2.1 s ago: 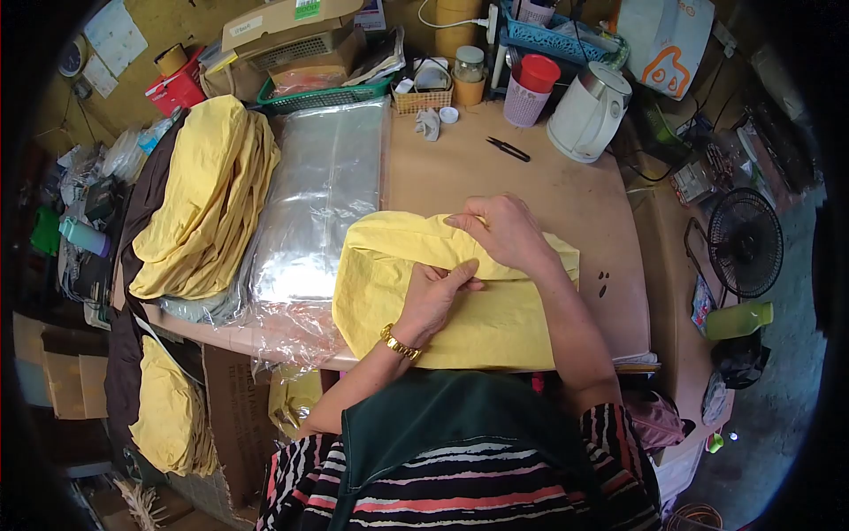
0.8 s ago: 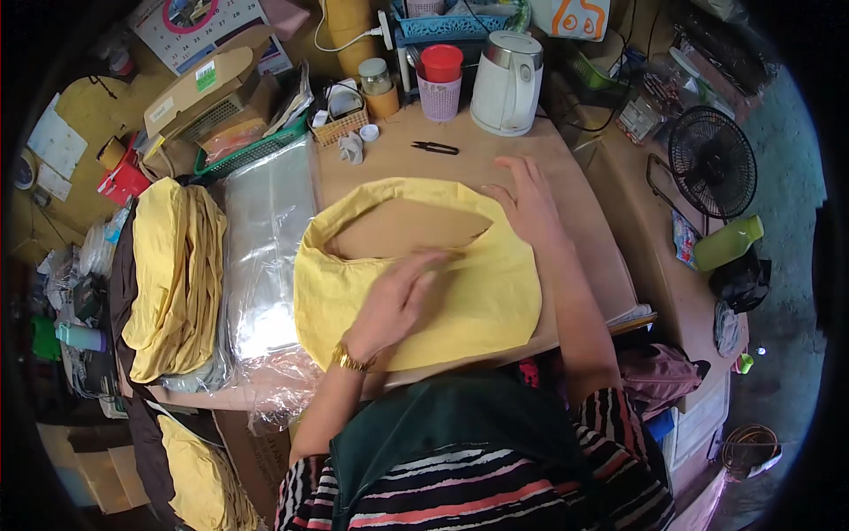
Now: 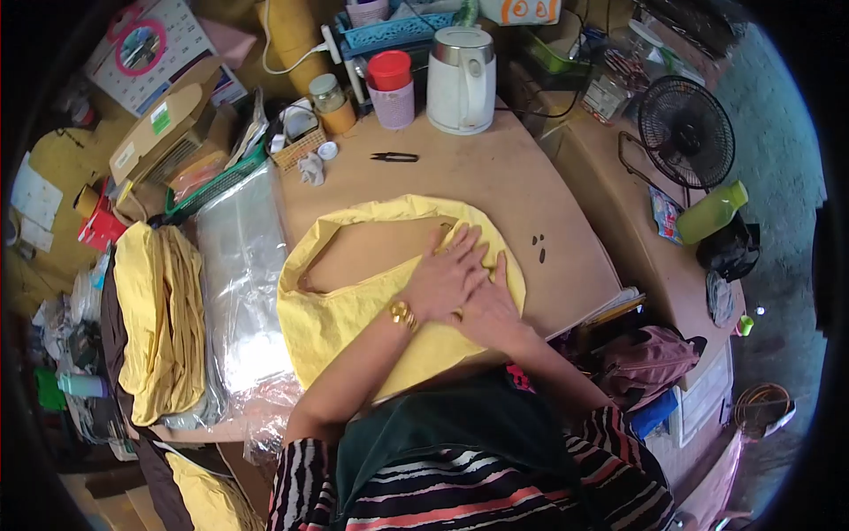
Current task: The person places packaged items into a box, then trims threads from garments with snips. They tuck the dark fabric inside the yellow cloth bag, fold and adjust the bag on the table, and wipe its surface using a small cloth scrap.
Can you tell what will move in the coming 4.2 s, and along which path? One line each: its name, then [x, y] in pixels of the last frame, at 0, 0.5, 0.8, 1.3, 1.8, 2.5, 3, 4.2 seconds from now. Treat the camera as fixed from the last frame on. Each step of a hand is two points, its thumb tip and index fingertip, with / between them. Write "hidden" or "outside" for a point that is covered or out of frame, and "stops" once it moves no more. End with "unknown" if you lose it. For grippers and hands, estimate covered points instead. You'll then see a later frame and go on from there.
yellow cloth shoulder bag: [398, 305] [416, 290] [416, 288] [415, 293] [409, 290] [393, 308] [385, 308] [379, 310]
left hand: [477, 279]/[483, 245] [489, 260]/[485, 215] [489, 265]/[487, 216] [480, 256]/[478, 219] [492, 276]/[496, 235] [383, 401]/[389, 355] [359, 402]/[359, 364] [270, 342]/[242, 311]
right hand: [446, 308]/[446, 263] [520, 267]/[530, 255] [519, 270]/[514, 245] [477, 313]/[479, 291] [470, 320]/[484, 269] [431, 305]/[434, 256] [437, 342]/[429, 280] [418, 349]/[400, 306]

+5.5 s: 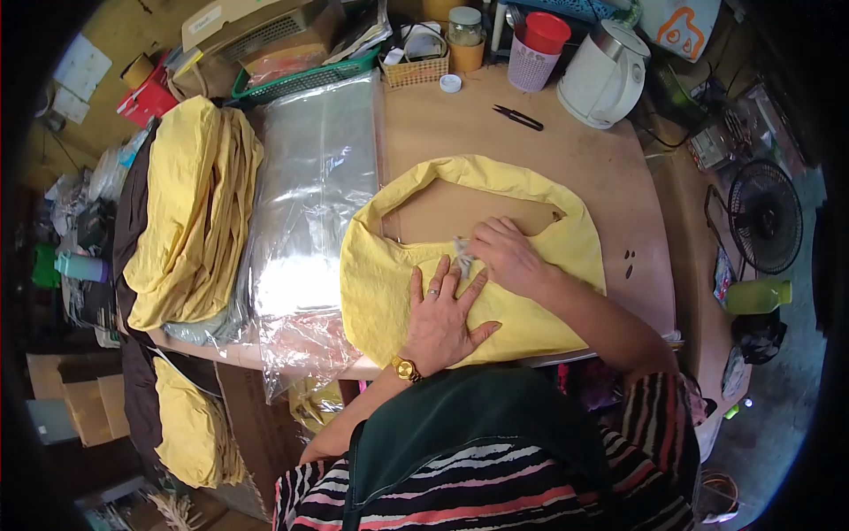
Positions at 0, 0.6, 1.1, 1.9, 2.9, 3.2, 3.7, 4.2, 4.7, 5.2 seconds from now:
yellow cloth shoulder bag: [471, 276] [474, 278] [476, 279] hidden [483, 285] [485, 293] [478, 291] [470, 278] [465, 289] [465, 289]
small grey cloth scrap: [463, 255] [472, 251] [460, 252] [476, 253] [494, 251] [472, 241] [468, 270] [405, 93] stops
clear plastic packaging bag: [313, 219] [313, 219] [313, 219] [313, 219] [313, 219] [313, 219] [313, 219] [313, 219] [295, 237] [305, 234]
right hand: [482, 258]/[475, 253] [490, 253]/[479, 248] [480, 252]/[470, 249] [491, 256]/[485, 254] [517, 258]/[508, 249] [499, 243]/[493, 242] [488, 267]/[480, 269] [483, 290]/[491, 238] [290, 354]/[279, 330] [295, 386]/[293, 378]

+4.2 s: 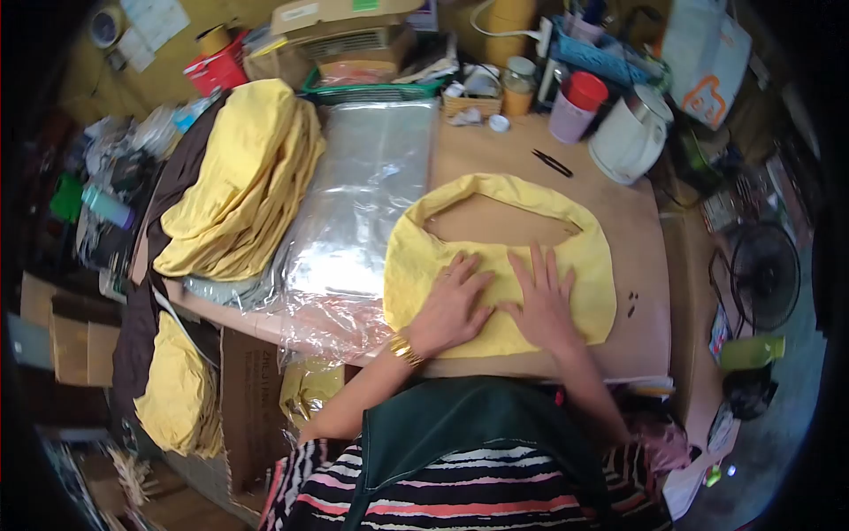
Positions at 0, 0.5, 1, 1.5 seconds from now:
left hand: [490, 312]/[493, 270] [293, 300]/[283, 291] [332, 259]/[318, 235] [308, 242]/[304, 221]
right hand: [503, 302]/[516, 257] [326, 318]/[324, 291] [325, 345]/[327, 336] [333, 318]/[331, 281]

